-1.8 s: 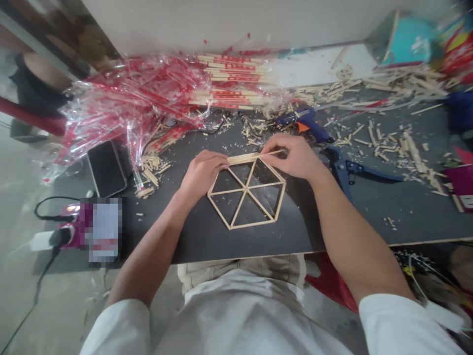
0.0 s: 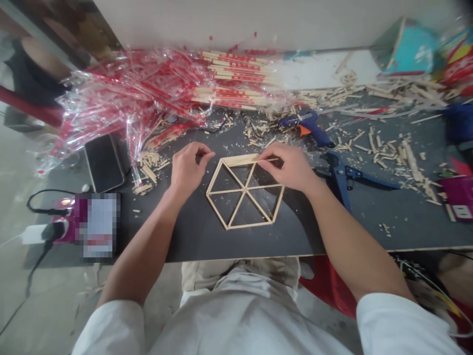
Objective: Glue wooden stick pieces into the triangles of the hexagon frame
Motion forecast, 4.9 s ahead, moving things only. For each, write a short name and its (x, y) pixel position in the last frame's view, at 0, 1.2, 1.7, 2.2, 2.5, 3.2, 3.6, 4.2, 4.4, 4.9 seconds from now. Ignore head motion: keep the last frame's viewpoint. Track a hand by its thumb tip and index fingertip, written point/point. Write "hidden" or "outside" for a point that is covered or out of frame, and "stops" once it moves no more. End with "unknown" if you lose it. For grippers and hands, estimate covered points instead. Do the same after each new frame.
thin wooden stick: (271, 159) (268, 146) (268, 145) (268, 145) (268, 145) stops
left hand: (210, 153)/(208, 156) (226, 170)/(223, 159) (225, 170)/(223, 160) (226, 170)/(223, 161) (227, 166)/(227, 160) (244, 166)/(240, 169) (244, 165)/(241, 170) (242, 164)/(239, 170) stops

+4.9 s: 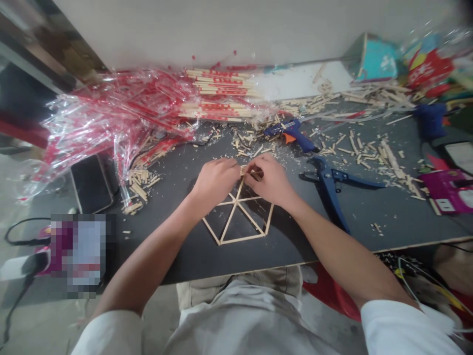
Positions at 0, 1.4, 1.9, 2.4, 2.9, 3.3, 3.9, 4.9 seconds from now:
thin wooden stick: (253, 158) (249, 163) (239, 176) (237, 179) (238, 179) (238, 178) (239, 165) (240, 178)
left hand: (233, 173)/(231, 181) (222, 186)/(225, 189) (223, 185)/(224, 189) (221, 187)/(225, 190) (221, 187)/(226, 190) (227, 184)/(229, 187) (217, 188)/(215, 165) (231, 186)/(237, 183)
right hand: (245, 176)/(247, 175) (243, 181)/(244, 180) (238, 182)/(241, 183) (238, 182)/(241, 184) (237, 184)/(241, 183) (238, 182)/(242, 183) (256, 166)/(261, 168) (241, 182)/(244, 184)

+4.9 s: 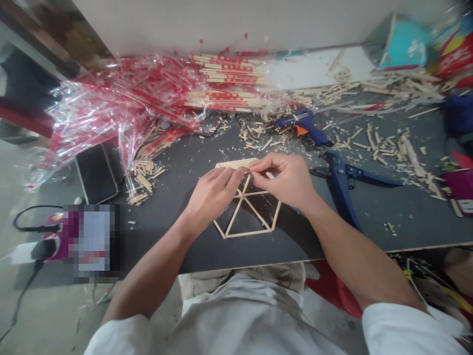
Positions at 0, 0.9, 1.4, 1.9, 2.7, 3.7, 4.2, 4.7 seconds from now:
blue cutting pliers: (341, 174) (341, 174) (344, 183) (279, 196) (271, 197) (265, 190) (268, 194) (309, 192)
thin wooden stick: (248, 171) (247, 165) (250, 161) (253, 157) (259, 179) (252, 179) (254, 184) (238, 172)
left hand: (238, 179)/(243, 176) (229, 174)/(240, 170) (233, 171)/(238, 171) (236, 172)/(240, 169) (251, 188)/(248, 186) (248, 187)/(245, 188) (249, 191)/(247, 192) (239, 174)/(235, 178)
right hand: (248, 175)/(252, 177) (325, 176)/(337, 155) (346, 199)/(355, 182) (291, 208)/(280, 206) (287, 209)/(275, 205) (272, 202)/(281, 228) (278, 205)/(289, 229) (319, 205)/(325, 218)

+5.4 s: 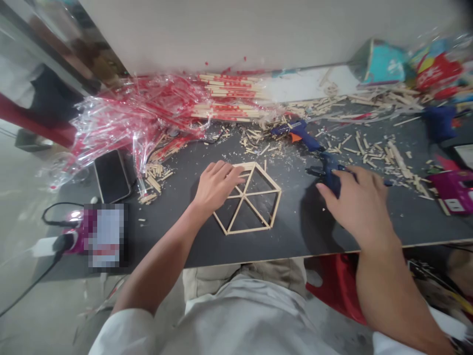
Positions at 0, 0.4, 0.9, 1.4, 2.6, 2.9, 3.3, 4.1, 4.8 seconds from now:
thin wooden stick: (242, 176) (242, 172) (237, 173) (235, 172) (239, 166) stops
left hand: (245, 179)/(241, 173) (241, 174)/(243, 169) (240, 178)/(236, 173) (239, 179)/(230, 169) (237, 172)/(237, 173) stops
right hand: (316, 184)/(326, 176) (241, 176)/(241, 177) (244, 175)/(242, 178) (245, 171)/(242, 175) (243, 169)/(240, 171) (243, 169)/(241, 173) (243, 175)/(241, 170) (244, 171)/(241, 174) (243, 171)/(242, 174)

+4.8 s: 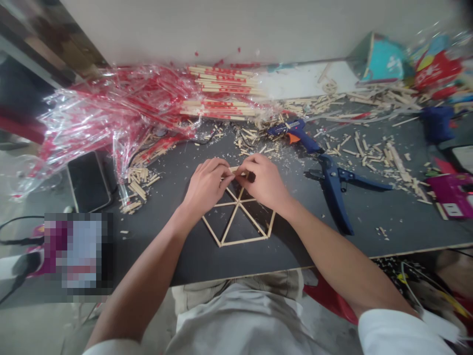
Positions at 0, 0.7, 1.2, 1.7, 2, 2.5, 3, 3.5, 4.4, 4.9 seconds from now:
blue hot glue gun: (296, 132) (296, 132) (296, 132) (296, 132) (296, 132) (294, 132) (308, 120) (273, 140) (269, 143) (267, 150)
thin wooden stick: (234, 171) (234, 171) (234, 171) (233, 172) (234, 170) (216, 152) (207, 156) (214, 162) (216, 163) (211, 161)
left hand: (230, 176)/(229, 178) (230, 176)/(228, 178) (230, 176)/(229, 178) (233, 179)/(230, 175) (230, 177)/(232, 178) (220, 160)/(218, 157) (215, 158)/(209, 160) (221, 164)/(214, 162) stops
right hand: (237, 175)/(236, 178) (238, 175)/(236, 179) (236, 175)/(236, 179) (239, 175)/(236, 177) (238, 172)/(237, 173) (286, 144)/(299, 134) (293, 140)/(305, 129) (268, 155)/(278, 152) (263, 158)/(271, 155) (259, 190)/(248, 170)

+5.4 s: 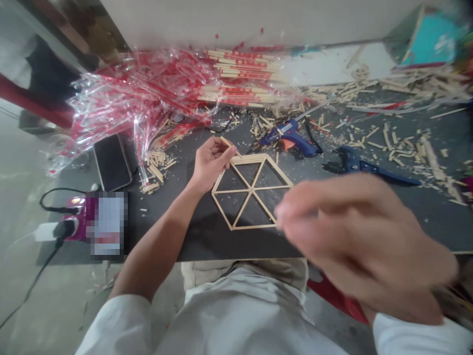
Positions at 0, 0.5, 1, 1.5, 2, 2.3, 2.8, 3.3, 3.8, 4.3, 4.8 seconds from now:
blue hot glue gun: (290, 135) (289, 134) (287, 134) (304, 127) (304, 127) (307, 124) (295, 131) (293, 131) (294, 131) (303, 130) (292, 135)
thin wooden stick: (231, 147) (226, 144) (231, 144) (231, 144) (232, 144) (237, 148) (242, 153) (242, 155) (243, 154) (235, 146) (230, 146)
left hand: (238, 148)/(230, 149) (236, 143)/(234, 147) (240, 148)/(233, 146) (238, 148)/(233, 145) (239, 148)/(234, 147) (238, 152)/(237, 151) (240, 157)/(243, 155) (241, 158)/(244, 156) (243, 158)/(245, 156) (241, 151)/(238, 151) (236, 145)/(233, 149)

